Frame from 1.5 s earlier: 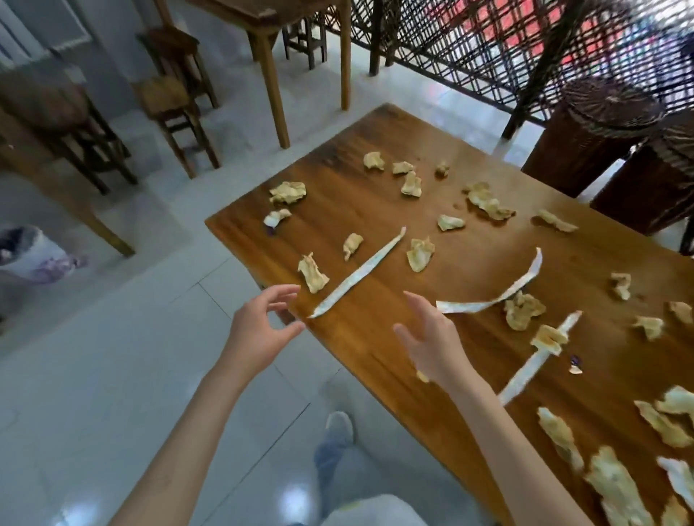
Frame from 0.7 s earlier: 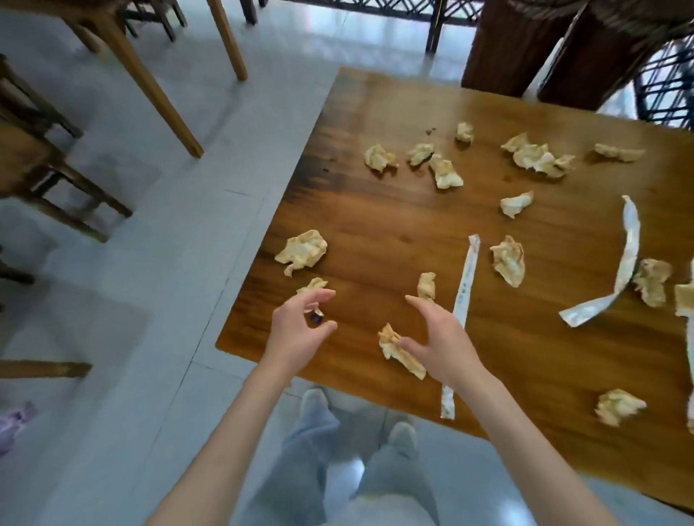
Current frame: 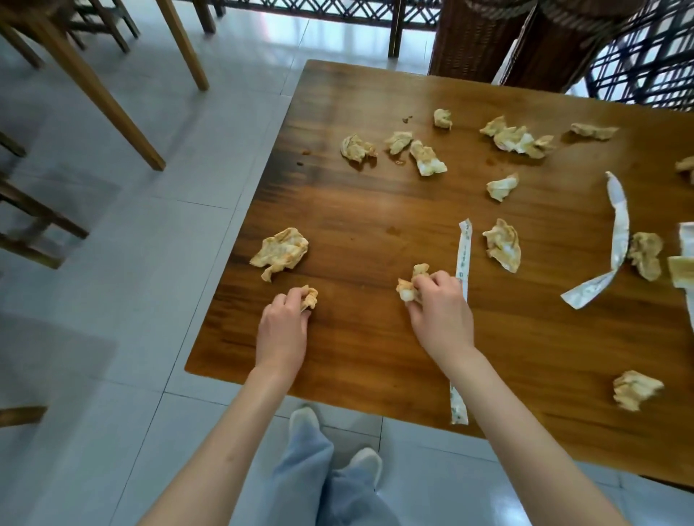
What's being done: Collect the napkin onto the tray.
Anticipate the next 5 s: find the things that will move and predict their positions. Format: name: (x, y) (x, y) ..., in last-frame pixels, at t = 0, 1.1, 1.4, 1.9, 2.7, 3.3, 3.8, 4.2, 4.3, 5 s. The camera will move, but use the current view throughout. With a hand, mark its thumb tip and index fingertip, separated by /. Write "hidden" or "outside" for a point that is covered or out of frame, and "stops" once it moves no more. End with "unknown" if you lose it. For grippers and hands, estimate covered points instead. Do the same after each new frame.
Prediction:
crumpled stained napkins: (281, 252) (293, 235) (302, 228) (350, 165) (384, 152) (375, 153) (376, 136) (419, 144) (417, 148) (423, 157)
crumpled stained napkins: (409, 289) (453, 269) (494, 241) (484, 232) (491, 189) (492, 189) (501, 185) (513, 170) (518, 163) (503, 145)
printed white chopstick wrapper: (462, 284) (462, 284) (462, 284) (499, 311) (495, 246) (499, 252) (505, 247) (514, 230) (516, 222) (512, 197)
left hand: (306, 306)/(303, 284) (294, 253)/(293, 230) (299, 242)/(303, 222) (341, 180)/(353, 159) (384, 159)/(387, 139) (377, 166)/(377, 143) (380, 137)/(376, 129) (421, 154)/(417, 134) (415, 157)/(416, 136) (415, 159)/(421, 144)
right hand: (411, 296)/(413, 287) (460, 278)/(462, 260) (490, 251)/(501, 235) (491, 234)/(492, 218) (493, 188)/(495, 170) (490, 188)/(496, 168) (498, 183)/(503, 164) (510, 166)/(514, 146) (514, 161)/(519, 139) (481, 140)/(510, 117)

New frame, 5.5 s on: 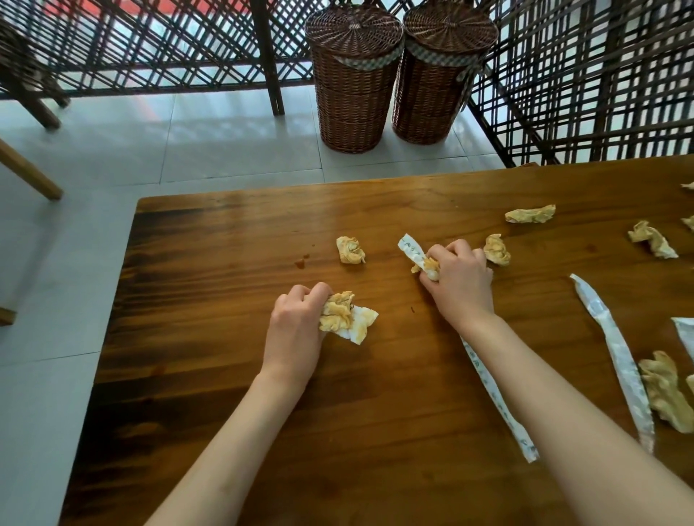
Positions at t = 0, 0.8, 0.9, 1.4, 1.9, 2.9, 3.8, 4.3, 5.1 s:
crumpled stained napkins: (343, 316) outside outside outside outside outside outside outside outside
crumpled stained napkins: (429, 267) outside outside outside outside outside outside outside outside
printed white chopstick wrapper: (477, 360) outside outside outside outside outside outside outside outside
left hand: (325, 316)/(330, 296) (612, 495)/(620, 443) outside outside outside outside outside outside outside
right hand: (420, 268)/(426, 254) outside outside outside outside outside outside outside outside

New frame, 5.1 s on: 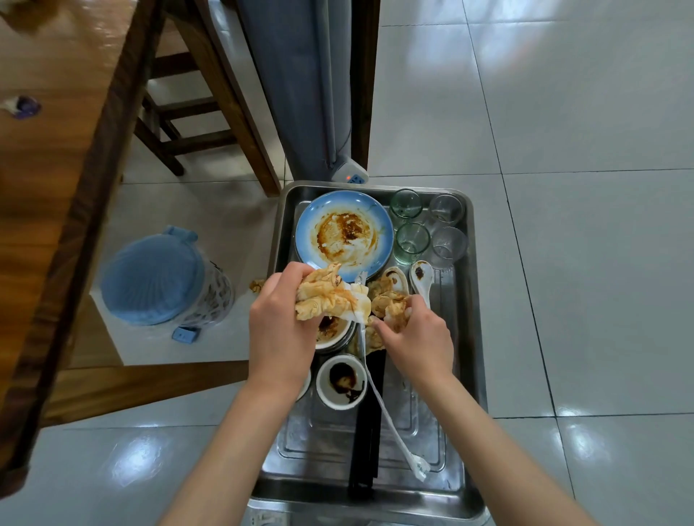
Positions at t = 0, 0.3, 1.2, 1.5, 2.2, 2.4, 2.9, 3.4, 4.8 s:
crumpled stained napkins: (330, 296) (337, 298) (427, 348) (429, 351) (411, 389) (411, 389) (411, 389) (411, 389) hidden
left hand: (333, 288)/(322, 281) (340, 291)/(329, 281) (410, 344)/(409, 326) (411, 357)/(411, 323) (438, 362)/(399, 279) (411, 386)/(345, 270) unknown
right hand: (373, 316)/(400, 306) (396, 311)/(406, 335) (471, 294)/(471, 283) (463, 294)/(461, 286) (441, 305)/(449, 261) (432, 326)/(450, 246) unknown

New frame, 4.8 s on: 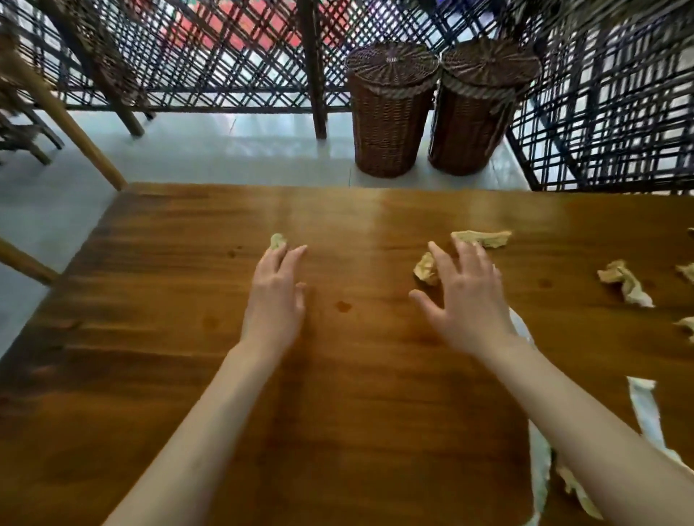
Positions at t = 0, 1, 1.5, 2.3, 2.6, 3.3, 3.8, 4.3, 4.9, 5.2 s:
curved white chopstick wrapper: (539, 445) (539, 445) (539, 445) outside (577, 472) outside outside outside outside outside
straight white chopstick wrapper: (647, 418) (647, 418) (647, 418) (647, 418) (647, 418) (647, 418) (647, 418) outside (682, 470) (654, 469)
crumpled stained napkins: (577, 488) (577, 488) (577, 488) (600, 446) (599, 518) outside outside outside outside outside
crumpled stained napkins: (483, 237) (473, 247) (557, 341) outside (661, 456) (689, 473) outside (673, 525) outside (667, 453)
left hand: (299, 281)/(299, 240) (294, 259)/(311, 248) (438, 382)/(456, 371) (570, 451)/(579, 412) outside/(577, 465) outside outside outside outside outside
right hand: (410, 289)/(433, 240) (479, 273)/(452, 239) (583, 367)/(562, 340) outside outside/(679, 445) outside outside outside outside (692, 483)/(690, 465)

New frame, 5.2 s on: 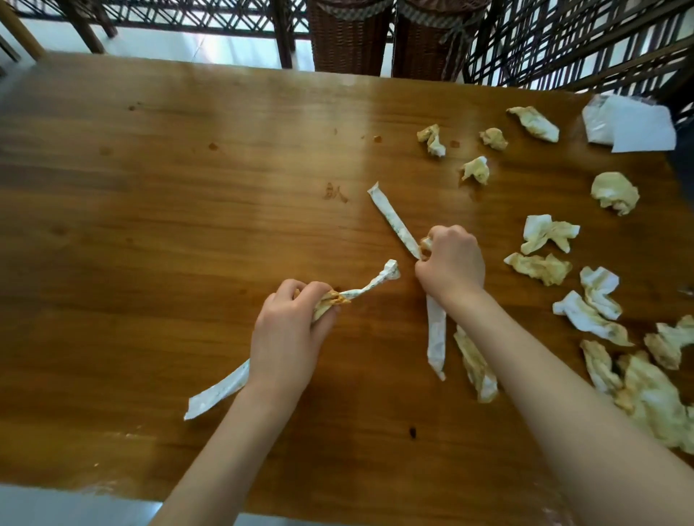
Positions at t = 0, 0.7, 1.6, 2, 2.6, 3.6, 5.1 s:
curved white chopstick wrapper: (349, 294) (393, 171) (391, 174) (395, 168) (445, 170) (471, 254) outside
straight white chopstick wrapper: (421, 260) (488, 174) (543, 128) (533, 127) (613, 151) outside outside
crumpled stained napkins: (326, 302) (374, 178) (452, 135) (454, 128) (507, 140) (550, 245) outside
crumpled stained napkins: (426, 245) (503, 155) (537, 112) (528, 120) (606, 142) outside outside
left hand: (334, 308)/(330, 292) (383, 178)/(376, 166) (458, 140)/(445, 124) (449, 134)/(448, 118) (510, 145)/(499, 133) (569, 279)/(553, 210) outside
right hand: (427, 254)/(428, 244) (489, 164)/(494, 164) (542, 124)/(549, 114) (530, 132)/(538, 113) (604, 147)/(603, 150) (668, 188)/(677, 174) outside

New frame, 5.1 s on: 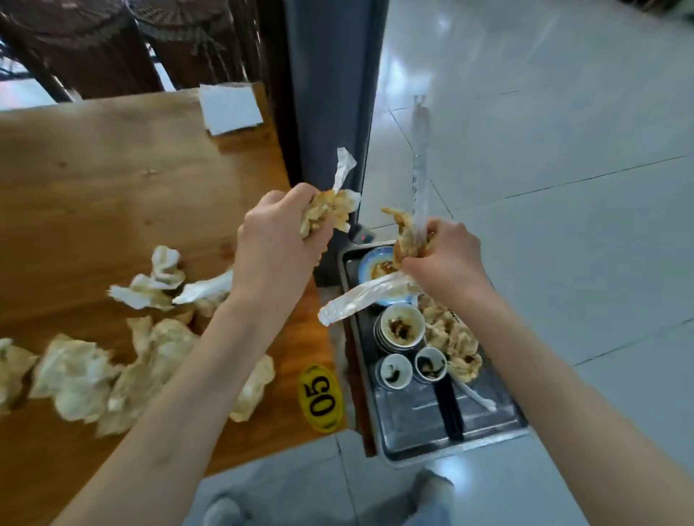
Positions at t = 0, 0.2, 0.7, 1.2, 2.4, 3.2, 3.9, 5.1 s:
curved white chopstick wrapper: (211, 289) (324, 302) (407, 333) (436, 266) (427, 301) (442, 337) stops
straight white chopstick wrapper: (418, 244) (503, 254) (499, 293) (476, 303) (459, 298) (448, 286) stops
crumpled stained napkins: (327, 210) (403, 226) (450, 266) (439, 284) (448, 306) (447, 315) stops
crumpled stained napkins: (408, 239) (498, 260) (492, 291) (470, 295) (478, 306) (477, 319) stops
large stained napkin: (74, 376) (74, 376) (74, 376) (74, 376) (74, 376) (74, 376) (103, 367) (95, 364)
large stained napkin: (253, 387) (253, 387) (253, 387) (253, 387) (253, 387) (253, 387) (221, 382) (183, 327)
left hand: (328, 215)/(317, 204) (415, 226)/(403, 216) (462, 264)/(448, 255) (447, 280)/(435, 278) (452, 316)/(439, 293) (357, 334)/(339, 300) (72, 449)/(42, 386) (18, 388)/(43, 358)
right hand: (404, 257)/(407, 251) (493, 271)/(503, 267) (491, 299)/(496, 294) (470, 305)/(476, 294) (490, 316)/(477, 303) (450, 293)/(435, 270) (197, 431)/(214, 341) (188, 338)/(178, 325)

